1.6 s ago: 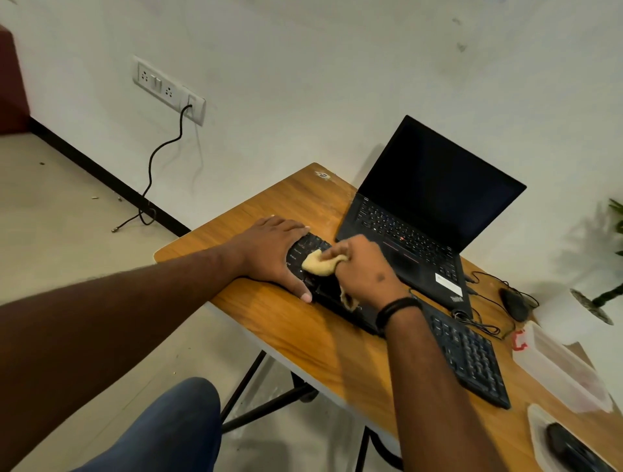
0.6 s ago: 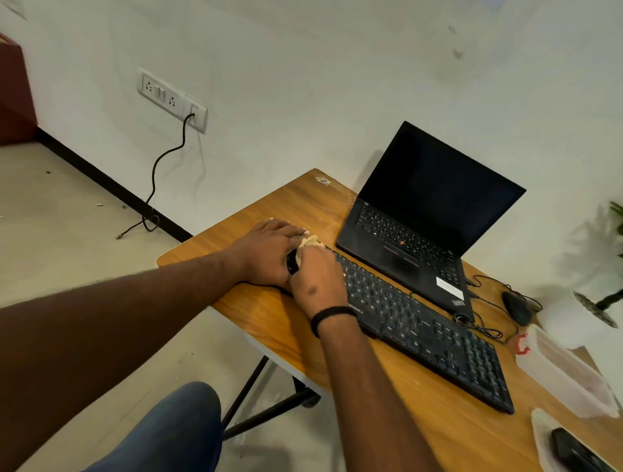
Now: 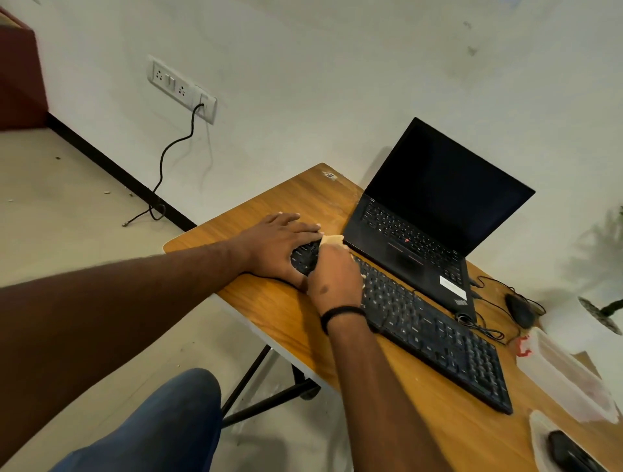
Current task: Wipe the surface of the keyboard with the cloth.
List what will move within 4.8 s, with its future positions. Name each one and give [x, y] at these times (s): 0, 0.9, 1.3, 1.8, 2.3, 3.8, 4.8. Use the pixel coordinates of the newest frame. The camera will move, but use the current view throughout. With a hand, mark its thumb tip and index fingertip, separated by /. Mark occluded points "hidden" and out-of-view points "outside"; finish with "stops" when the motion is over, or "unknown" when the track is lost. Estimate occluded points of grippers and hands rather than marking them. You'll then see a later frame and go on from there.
pale yellow cloth: [332, 241] [365, 284] [354, 262] [347, 254] [392, 272] [357, 255] [362, 295]
left hand: [313, 286]/[324, 231] [325, 299]/[333, 239] [326, 299]/[338, 244] [326, 297]/[338, 250] stops
right hand: [322, 263]/[321, 256] [379, 283]/[364, 272] [347, 283]/[340, 275] [350, 268]/[344, 257] [404, 284]/[395, 270] [359, 268]/[354, 262] [381, 307]/[361, 289]

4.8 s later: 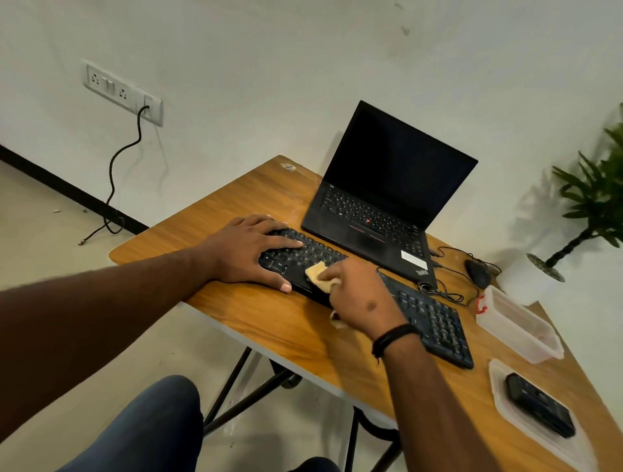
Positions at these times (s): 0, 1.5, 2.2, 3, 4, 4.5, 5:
pale yellow cloth: [321, 276] [364, 249] [358, 262] [337, 264] [335, 247] [340, 247] [339, 251]
left hand: [288, 283]/[300, 239] [330, 305]/[327, 240] [332, 303]/[327, 240] [328, 299]/[327, 239] [331, 305]/[326, 240] stops
right hand: [339, 285]/[321, 271] [360, 273]/[353, 264] [334, 289]/[340, 277] [333, 282]/[327, 274] [336, 265]/[334, 260] [352, 253]/[339, 242] [348, 257]/[337, 250]

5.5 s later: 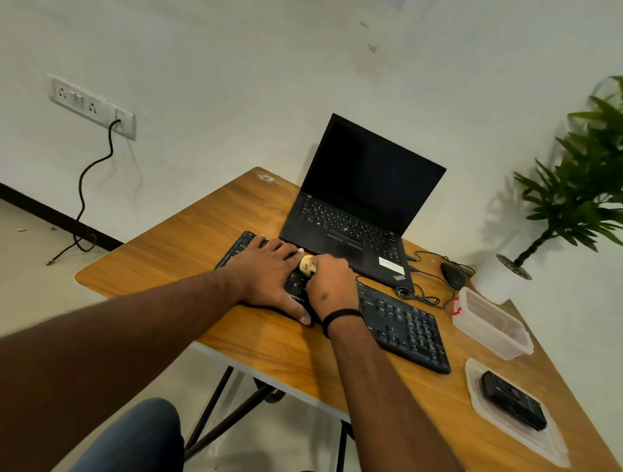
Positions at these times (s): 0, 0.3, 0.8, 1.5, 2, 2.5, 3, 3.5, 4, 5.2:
pale yellow cloth: [308, 265] [307, 279] [312, 302] [353, 304] [365, 310] [378, 291] [351, 287] [351, 278] [346, 276] [342, 291]
left hand: [307, 319]/[304, 249] [303, 310]/[304, 247] [301, 310]/[304, 247] [312, 304]/[303, 248] [312, 302]/[304, 248] [314, 302]/[304, 248] [313, 305]/[304, 249] [315, 303]/[319, 263] stops
right hand: [317, 273]/[310, 264] [309, 299]/[300, 289] [319, 321]/[306, 292] [368, 314]/[363, 294] [369, 308]/[377, 293] [372, 293]/[379, 292] [350, 288]/[356, 293] [355, 275]/[356, 280] [349, 271]/[349, 278] [343, 299]/[339, 297]

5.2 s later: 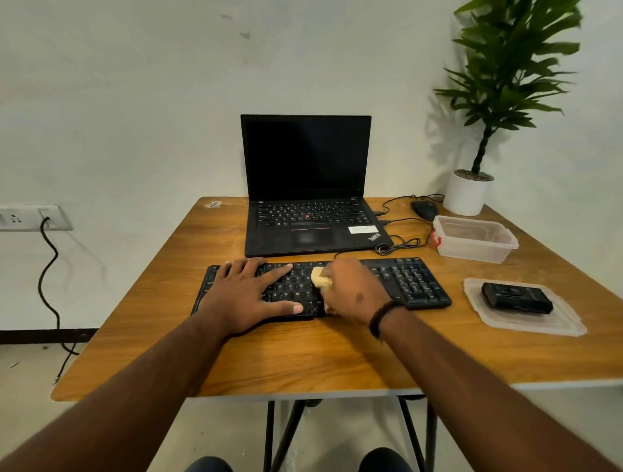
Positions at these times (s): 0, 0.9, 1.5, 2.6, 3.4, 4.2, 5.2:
pale yellow cloth: [320, 278] [348, 280] [352, 265] [326, 277] [357, 290] [349, 264] [365, 276]
left hand: [296, 304]/[289, 260] [319, 286]/[315, 260] stops
right hand: [324, 285]/[320, 285] [349, 275]/[352, 271] [354, 272]/[357, 271] [321, 284]/[329, 282] [356, 286]/[363, 289] [347, 263]/[351, 268] [366, 274]/[370, 278]

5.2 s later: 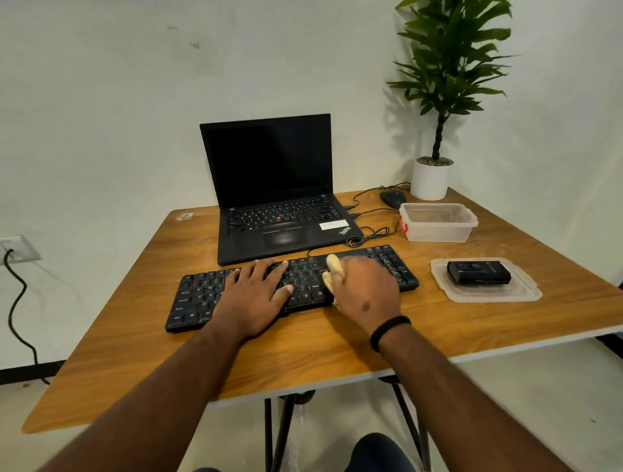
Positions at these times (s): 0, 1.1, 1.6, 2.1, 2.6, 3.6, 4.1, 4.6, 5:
pale yellow cloth: [333, 270] [336, 295] [350, 262] [353, 265] [356, 283] [356, 311] [343, 308] [366, 278] [361, 267]
left hand: [291, 283]/[285, 259] [319, 269]/[311, 250] [318, 268]/[312, 249] [319, 268]/[311, 250] [323, 270]/[311, 252] [334, 274]/[311, 251] [333, 274]/[318, 246] [339, 289]/[338, 262] [369, 301]/[347, 249]
right hand: [332, 267]/[338, 271] [334, 312]/[334, 305] [328, 279]/[327, 273] [344, 282]/[342, 277] [349, 305]/[338, 283] [358, 324]/[342, 312] [347, 324]/[334, 313] [352, 298]/[335, 290] [351, 289]/[358, 274]

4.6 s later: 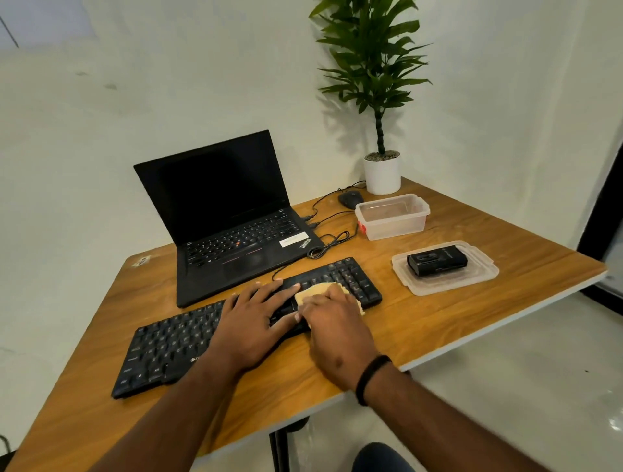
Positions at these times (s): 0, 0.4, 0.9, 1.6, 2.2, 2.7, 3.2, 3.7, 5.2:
pale yellow cloth: [324, 293] [320, 281] [325, 251] [320, 265] [335, 253] [335, 256] [335, 280] [347, 272] [345, 264]
left hand: [297, 311]/[297, 281] [333, 315]/[305, 265] [333, 316]/[301, 270] stops
right hand: [312, 317]/[296, 311] [313, 306]/[319, 288] [328, 250]/[328, 238] [319, 269]/[317, 250] [339, 251]/[342, 244] [337, 254]/[338, 244] [333, 283]/[333, 271] [352, 271]/[351, 262] [346, 259]/[346, 256]

